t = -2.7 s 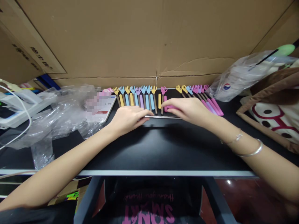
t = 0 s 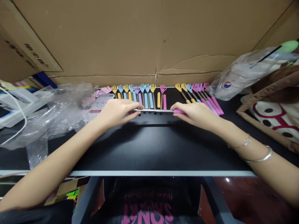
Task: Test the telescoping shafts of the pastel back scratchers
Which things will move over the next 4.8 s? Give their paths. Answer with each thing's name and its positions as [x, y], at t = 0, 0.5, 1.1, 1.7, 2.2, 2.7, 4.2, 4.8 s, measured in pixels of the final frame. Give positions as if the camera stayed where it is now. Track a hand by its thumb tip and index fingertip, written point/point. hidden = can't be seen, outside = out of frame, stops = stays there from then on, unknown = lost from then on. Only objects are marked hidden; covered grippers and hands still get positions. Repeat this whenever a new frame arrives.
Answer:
right hand: [175, 113]/[174, 111] [175, 112]/[173, 110] [174, 113]/[174, 112] [173, 115]/[172, 113] [175, 113]/[173, 111] [173, 117]/[172, 115] [180, 111]/[181, 112] [180, 108]/[180, 107]

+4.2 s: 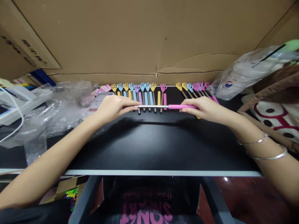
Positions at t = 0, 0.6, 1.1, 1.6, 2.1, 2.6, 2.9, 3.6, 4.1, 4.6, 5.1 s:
pink telescoping back scratcher: [158, 106] [158, 105] [155, 104] [152, 112] [152, 104] [153, 107] [152, 108] [152, 108] [152, 110] stops
left hand: [138, 108]/[139, 105] [136, 107]/[137, 106] [136, 104]/[137, 102] [144, 113]/[142, 112] [142, 105]/[138, 105] [141, 109]/[138, 108] [141, 109]/[141, 107] [141, 109]/[143, 105] [142, 111]/[143, 107] [143, 111]/[138, 110] [144, 112]/[140, 114]
right hand: [181, 110]/[182, 111] [180, 107]/[180, 106] [180, 109]/[180, 108] [175, 114]/[179, 116] [178, 108]/[179, 109] [178, 108]/[180, 109] [177, 109]/[180, 108] [177, 110]/[177, 112] [176, 112]/[178, 118] [175, 111]/[178, 115] [175, 111]/[181, 111]

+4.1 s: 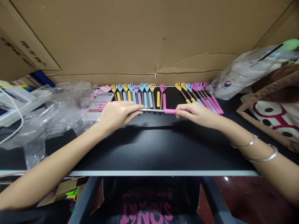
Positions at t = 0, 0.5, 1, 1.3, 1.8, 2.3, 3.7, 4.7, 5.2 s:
left hand: [141, 111]/[142, 108] [142, 111]/[137, 110] [143, 113]/[139, 115] [142, 111]/[139, 110] [142, 113]/[138, 111] [144, 114]/[138, 117] [145, 116]/[142, 112] [147, 115]/[144, 120] [147, 114]/[143, 113]
right hand: [175, 112]/[178, 118] [174, 111]/[177, 115] [174, 111]/[180, 111] [175, 111]/[180, 114] [174, 115]/[182, 119] [175, 114]/[182, 112] [173, 118]/[179, 125] [172, 116]/[182, 113] [171, 116]/[176, 116]

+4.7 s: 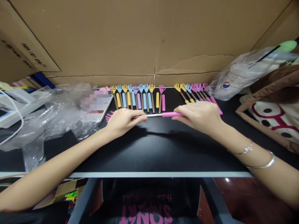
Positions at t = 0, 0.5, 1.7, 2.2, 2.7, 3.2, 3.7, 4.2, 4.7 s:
pink telescoping back scratcher: [151, 115] [150, 115] [153, 117] [151, 116] [151, 119] [152, 120] [151, 118] [149, 121] [150, 121]
left hand: [147, 116]/[143, 121] [146, 115]/[142, 114] [148, 118]/[144, 124] [147, 116]/[144, 114] [149, 121]/[145, 116] [150, 121]/[147, 124] [149, 119]/[147, 118] [151, 122]/[146, 118] [151, 122]/[145, 121]
right hand: [171, 117]/[181, 114] [170, 117]/[175, 117] [169, 119]/[179, 116] [168, 118]/[171, 118] [168, 124]/[173, 129] [168, 122]/[176, 120] [167, 123]/[172, 120] [165, 126]/[167, 133] [164, 125]/[168, 124]

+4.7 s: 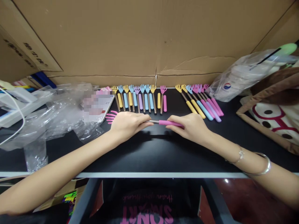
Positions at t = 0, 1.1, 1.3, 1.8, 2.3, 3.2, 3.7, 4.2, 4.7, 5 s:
pink telescoping back scratcher: [151, 121] [162, 113] [161, 114] [161, 116] [160, 115] [158, 119] [158, 118] [160, 113] [159, 108] [163, 108]
left hand: [153, 123]/[147, 121] [144, 115]/[143, 113] [144, 116]/[139, 116] [145, 119]/[141, 123] [144, 117]/[140, 118] [146, 119]/[143, 118] [146, 119]/[145, 118] [143, 115]/[142, 113] [139, 102]/[139, 100] [138, 103]/[139, 102]
right hand: [166, 126]/[169, 125] [180, 115]/[184, 111] [179, 115]/[183, 112] [177, 117]/[183, 113] [174, 117]/[179, 115] [171, 123]/[175, 127] [170, 121]/[178, 120] [179, 115]/[181, 111] [179, 113]/[179, 112] [182, 111]/[182, 110]

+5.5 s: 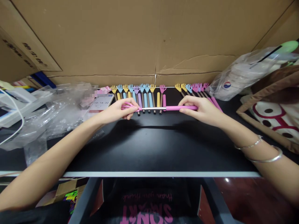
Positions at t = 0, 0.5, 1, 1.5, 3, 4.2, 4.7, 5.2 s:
left hand: [140, 108]/[136, 112] [140, 107]/[136, 108] [141, 109]/[138, 109] [141, 106]/[138, 107] [140, 108]/[136, 108] [143, 104]/[140, 107] [139, 101]/[135, 104] [141, 105]/[134, 106]
right hand: [179, 110]/[180, 110] [179, 110]/[182, 112] [180, 111]/[182, 116] [178, 110]/[180, 114] [178, 108]/[179, 110] [184, 98]/[189, 104] [183, 101]/[186, 103] [185, 103]/[190, 106]

